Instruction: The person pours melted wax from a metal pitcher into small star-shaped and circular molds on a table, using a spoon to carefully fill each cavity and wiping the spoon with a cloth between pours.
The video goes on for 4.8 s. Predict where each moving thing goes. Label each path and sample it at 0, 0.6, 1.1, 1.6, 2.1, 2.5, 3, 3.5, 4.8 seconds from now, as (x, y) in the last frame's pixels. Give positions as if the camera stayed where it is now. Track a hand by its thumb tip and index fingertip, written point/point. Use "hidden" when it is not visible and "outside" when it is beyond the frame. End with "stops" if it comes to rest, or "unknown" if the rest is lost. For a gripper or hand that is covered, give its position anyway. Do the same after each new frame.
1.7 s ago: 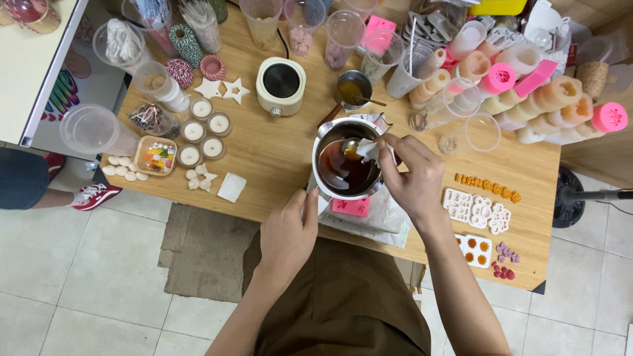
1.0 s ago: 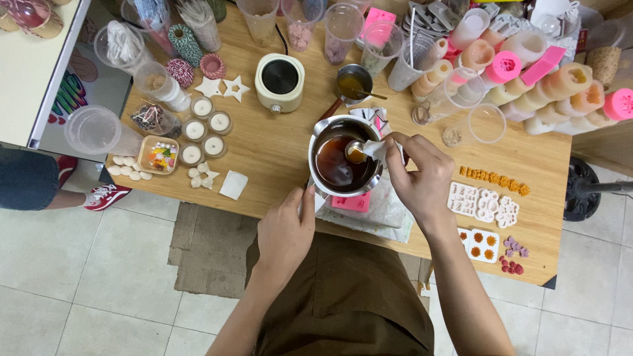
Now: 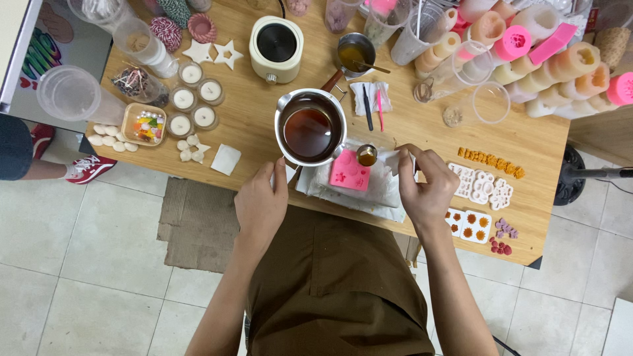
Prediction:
steel wax melting pitcher: (311, 128) (312, 131) (312, 129) (312, 128) (312, 127) (314, 127) (326, 126) (344, 133) (316, 130)
metal spoon with tissue-wrapped handle: (387, 157) (386, 160) (384, 162) (382, 162) (381, 165) (387, 164) (394, 138) (372, 135) (378, 169)
left hand: (281, 162)/(277, 183) (282, 165)/(278, 185) (283, 164)/(280, 184) (283, 163)/(279, 183) (283, 162)/(279, 183) (285, 162)/(281, 184) (295, 162)/(289, 181) (309, 166)/(299, 187) (288, 161)/(281, 183)
right hand: (406, 151)/(404, 145) (399, 160)/(398, 156) (396, 166)/(394, 162) (392, 173)/(390, 167) (388, 182)/(385, 177) (406, 174)/(406, 167) (430, 140)/(425, 135) (395, 137)/(393, 129) (383, 195)/(377, 190)

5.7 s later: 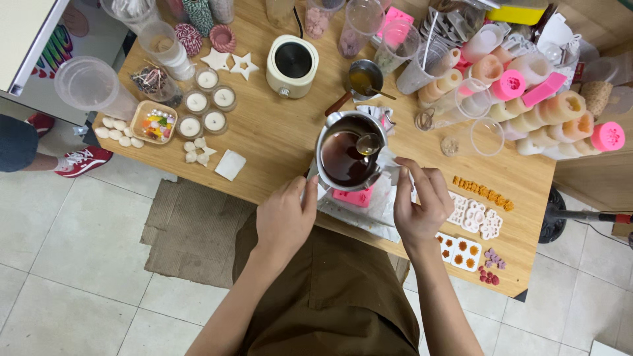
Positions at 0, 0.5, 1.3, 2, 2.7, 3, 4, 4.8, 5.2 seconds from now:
steel wax melting pitcher: (350, 151) (361, 155) (335, 144) (327, 140) (328, 140) (330, 141) (327, 140) (344, 147) (349, 150)
metal spoon with tissue-wrapped handle: (386, 154) (387, 161) (394, 173) (387, 176) (398, 175) (402, 170) (387, 180) (373, 147) (369, 148)
left hand: (316, 180)/(303, 197) (325, 184)/(311, 204) (304, 172)/(293, 191) (296, 168)/(286, 189) (298, 168)/(288, 188) (299, 168)/(289, 187) (297, 168)/(286, 186) (309, 174)/(297, 190) (314, 175)/(301, 193)
right hand: (406, 168)/(405, 158) (407, 167)/(407, 159) (421, 175)/(418, 170) (402, 189)/(400, 182) (425, 182)/(424, 175) (432, 179)/(428, 173) (398, 198)/(399, 192) (395, 152)/(396, 142) (387, 153)/(385, 144)

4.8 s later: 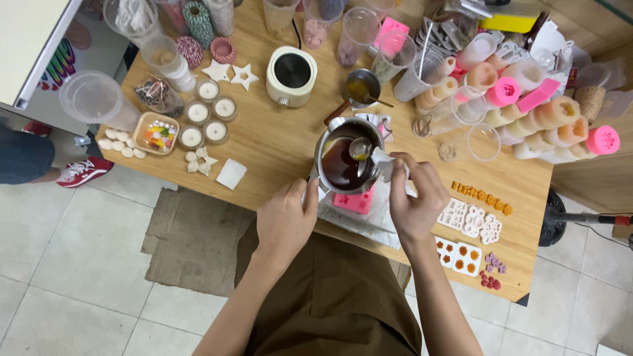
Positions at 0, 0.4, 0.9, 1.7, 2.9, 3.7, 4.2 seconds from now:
steel wax melting pitcher: (349, 156) (354, 159) (350, 155) (335, 152) (305, 151) stops
metal spoon with tissue-wrapped handle: (379, 156) (374, 157) (384, 156) (382, 164) (372, 178) stops
left hand: (315, 183)/(303, 198) (320, 184)/(307, 201) (317, 181)/(303, 199) (302, 178)/(292, 192) (275, 178)/(268, 199) stops
right hand: (401, 161)/(402, 152) (392, 162)/(390, 153) (405, 159)/(405, 151) (406, 162)/(406, 155) (390, 183)/(388, 177) (387, 192)/(384, 185) (385, 199)/(382, 193)

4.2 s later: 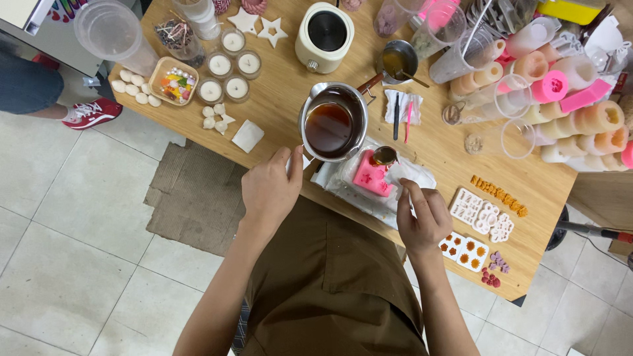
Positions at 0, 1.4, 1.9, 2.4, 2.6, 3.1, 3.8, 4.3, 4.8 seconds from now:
steel wax melting pitcher: (332, 123) (346, 127) (378, 141) (329, 122) (321, 119) (322, 121) (325, 122) stops
metal spoon with tissue-wrapped handle: (397, 168) (420, 150) (414, 144) (397, 166) (392, 165) (390, 169) stops
left hand: (299, 149)/(289, 170) (310, 154)/(298, 172) (337, 164)/(319, 180) (291, 148)/(279, 166) (283, 146)/(271, 167) (284, 147)/(271, 170) (287, 146)/(273, 169) stops
right hand: (408, 186)/(407, 180) (456, 161)/(446, 153) (444, 150)/(444, 141) (423, 183)/(420, 173) (416, 183)/(414, 172) (415, 183)/(408, 173) (411, 188)/(404, 178) (408, 195)/(406, 184) (395, 201)/(398, 190)

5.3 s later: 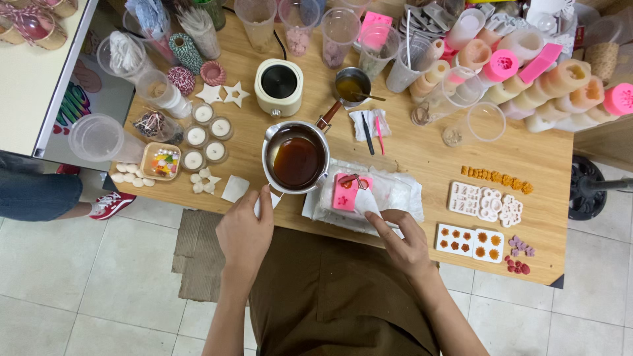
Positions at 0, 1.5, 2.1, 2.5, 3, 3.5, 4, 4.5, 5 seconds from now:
steel wax melting pitcher: (296, 158) (347, 172) (341, 168) (342, 169) (343, 169) (344, 168) (344, 167) (338, 167) (302, 159)
metal spoon with tissue-wrapped handle: (363, 193) (365, 158) (363, 157) (364, 158) (365, 156) (366, 155) (365, 157) (368, 156) (371, 171)
left hand: (265, 191)/(259, 210) (311, 200)/(300, 220) (304, 196)/(294, 218) (305, 196)/(295, 217) (305, 197)/(295, 217) (308, 195)/(296, 217) (308, 194)/(298, 214) (303, 193)/(292, 211) (272, 190)/(266, 209)
right hand: (385, 225)/(371, 211) (380, 153)/(380, 143) (377, 150)/(377, 140) (377, 150)/(377, 141) (376, 154)/(376, 146) (377, 150)/(379, 140) (377, 150)/(378, 142) (389, 142)/(388, 140) (393, 159)/(391, 157)

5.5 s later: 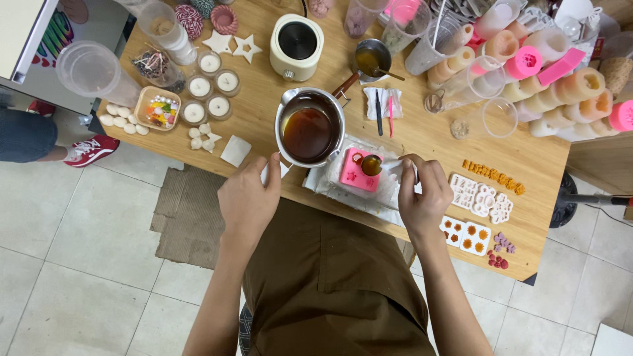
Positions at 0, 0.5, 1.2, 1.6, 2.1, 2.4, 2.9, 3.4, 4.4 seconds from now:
metal spoon with tissue-wrapped handle: (390, 165) (388, 167) (387, 170) (397, 165) (407, 170) (401, 175) (397, 175) (398, 175) (395, 180)
right hand: (409, 161)/(407, 157) (404, 164)/(404, 159) (400, 171)/(399, 166) (424, 162)/(420, 159) (433, 169)/(430, 165) (421, 175)/(420, 171) (416, 180)/(414, 175) (413, 184)/(411, 179) (408, 192)/(407, 188)

